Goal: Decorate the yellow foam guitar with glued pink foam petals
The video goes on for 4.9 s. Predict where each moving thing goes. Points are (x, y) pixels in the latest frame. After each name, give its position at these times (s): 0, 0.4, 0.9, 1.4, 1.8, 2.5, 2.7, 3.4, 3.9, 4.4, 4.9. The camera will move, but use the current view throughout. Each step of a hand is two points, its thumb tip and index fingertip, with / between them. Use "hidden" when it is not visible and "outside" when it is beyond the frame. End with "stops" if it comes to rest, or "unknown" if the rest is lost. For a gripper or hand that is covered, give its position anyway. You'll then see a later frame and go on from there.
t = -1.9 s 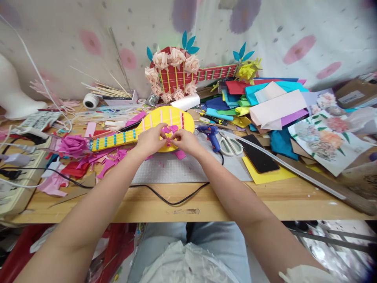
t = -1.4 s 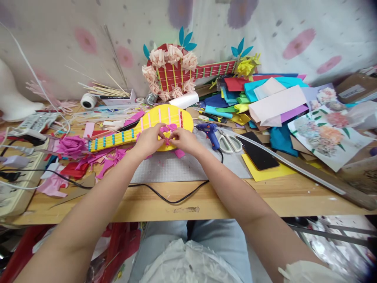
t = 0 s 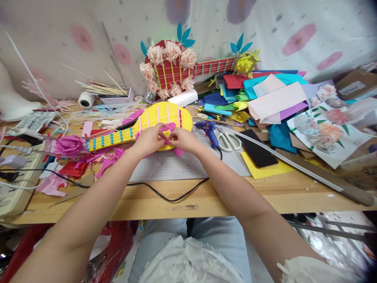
left hand: (163, 140)/(167, 126) (164, 141)/(167, 127) (162, 141)/(168, 127) (161, 141)/(168, 128) (161, 141)/(169, 125) (164, 144)/(175, 130) (163, 145)/(175, 129) (167, 141)/(165, 123) stops
right hand: (170, 141)/(168, 142) (170, 141)/(169, 143) (171, 141)/(168, 142) (173, 141)/(168, 143) (175, 139)/(169, 132) (194, 140)/(192, 131) (198, 140)/(197, 132) stops

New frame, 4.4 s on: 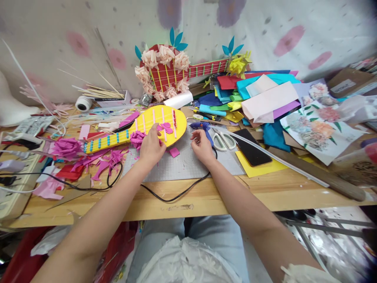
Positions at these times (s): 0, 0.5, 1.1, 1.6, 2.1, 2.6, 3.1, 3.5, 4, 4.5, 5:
small pink foam petal: hidden hidden hidden hidden hidden hidden hidden hidden hidden (144, 134) (178, 148)
left hand: (161, 143)/(160, 124) (161, 143)/(161, 124) (160, 144)/(159, 124) (149, 132)/(152, 121) unknown
right hand: (193, 143)/(193, 135) (193, 143)/(193, 135) (193, 143)/(192, 135) (189, 142)/(190, 138) (188, 139)/(192, 146) (178, 130)/(178, 128) (177, 120)/(176, 117) (167, 124)/(164, 116) (169, 120)/(167, 113) (167, 130)/(168, 121) (179, 150)/(180, 140)

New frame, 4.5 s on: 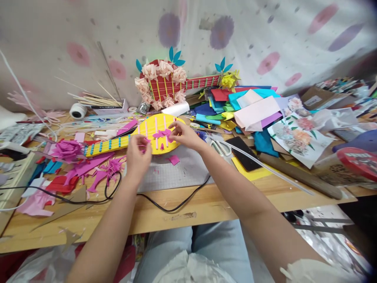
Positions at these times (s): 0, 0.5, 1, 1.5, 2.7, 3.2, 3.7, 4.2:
small pink foam petal: (146, 142) (179, 156) (177, 158) (177, 159) (174, 157) (160, 153) (159, 148) (160, 145)
left hand: (150, 145)/(145, 139) (182, 158)/(176, 153) (182, 160)/(176, 157) (179, 158)/(172, 154) (177, 157)/(168, 152) (162, 153)/(152, 149) (158, 146)/(152, 145) (162, 144)/(157, 143)
right hand: (169, 138)/(169, 130) (180, 157)/(180, 147) (180, 159)/(181, 148) (180, 159)/(180, 149) (178, 156)/(179, 148) (173, 136)/(168, 134) (186, 145)/(181, 141) (202, 146)/(207, 149)

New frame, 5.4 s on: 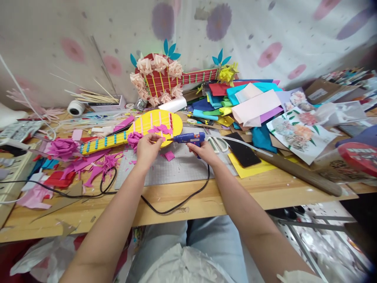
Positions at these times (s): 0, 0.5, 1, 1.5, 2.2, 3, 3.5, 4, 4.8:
blue hot glue gun: (192, 138) (191, 139) (191, 139) (191, 140) (204, 130) (194, 133) stops
small pink foam petal: (163, 139) (163, 140) (164, 141) (164, 143) (149, 142) (145, 138) (143, 137) (145, 138) (155, 143)
left hand: (163, 139)/(161, 139) (163, 139)/(162, 140) (164, 140)/(162, 141) (164, 142)/(163, 142) (150, 141)/(147, 141) (144, 137)/(143, 138) (141, 136)/(141, 136) (144, 136)/(144, 137) (154, 143)/(155, 142)
right hand: (186, 143)/(190, 150) (186, 144)/(191, 151) (185, 145)/(191, 151) (186, 144)/(191, 150) (197, 133)/(197, 137) (185, 152)/(187, 148) (155, 144)/(152, 131) (158, 144)/(153, 134) (159, 145)/(157, 131)

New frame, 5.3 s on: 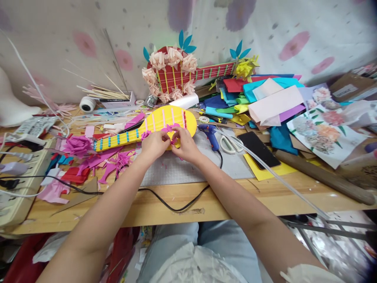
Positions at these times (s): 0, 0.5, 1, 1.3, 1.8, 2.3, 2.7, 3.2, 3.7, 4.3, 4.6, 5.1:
left hand: (169, 141)/(169, 141) (170, 138)/(169, 143) (165, 142)/(170, 132) (166, 141)/(170, 132) (169, 142)/(170, 133) (169, 142)/(170, 132) (165, 142)/(169, 130) (168, 142)/(171, 131) (167, 142)/(171, 131) (168, 143)/(171, 133) (168, 143)/(170, 131) (161, 133)/(162, 126)
right hand: (174, 145)/(170, 130) (176, 147)/(171, 131) (183, 142)/(179, 128) (188, 142)/(187, 131) (189, 140)/(191, 131) (188, 141)/(188, 131) (180, 143)/(177, 133) (179, 144)/(175, 132) (178, 144)/(174, 134) (178, 146)/(173, 136) (181, 145)/(177, 135) (191, 143)/(192, 142)

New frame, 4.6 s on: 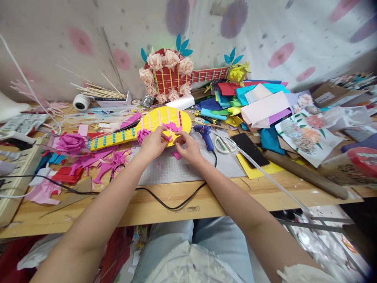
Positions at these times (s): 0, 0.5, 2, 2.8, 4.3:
small pink foam petal: hidden (178, 129) (180, 125) (198, 144) (199, 151)
left hand: (165, 142)/(167, 131) (158, 133)/(159, 126) (180, 134)/(177, 123) (201, 144)/(195, 140) (201, 151)/(198, 150)
right hand: (178, 144)/(173, 135) (187, 143)/(188, 142) (201, 140)/(206, 135) (204, 142)/(206, 137) (203, 148)/(203, 142)

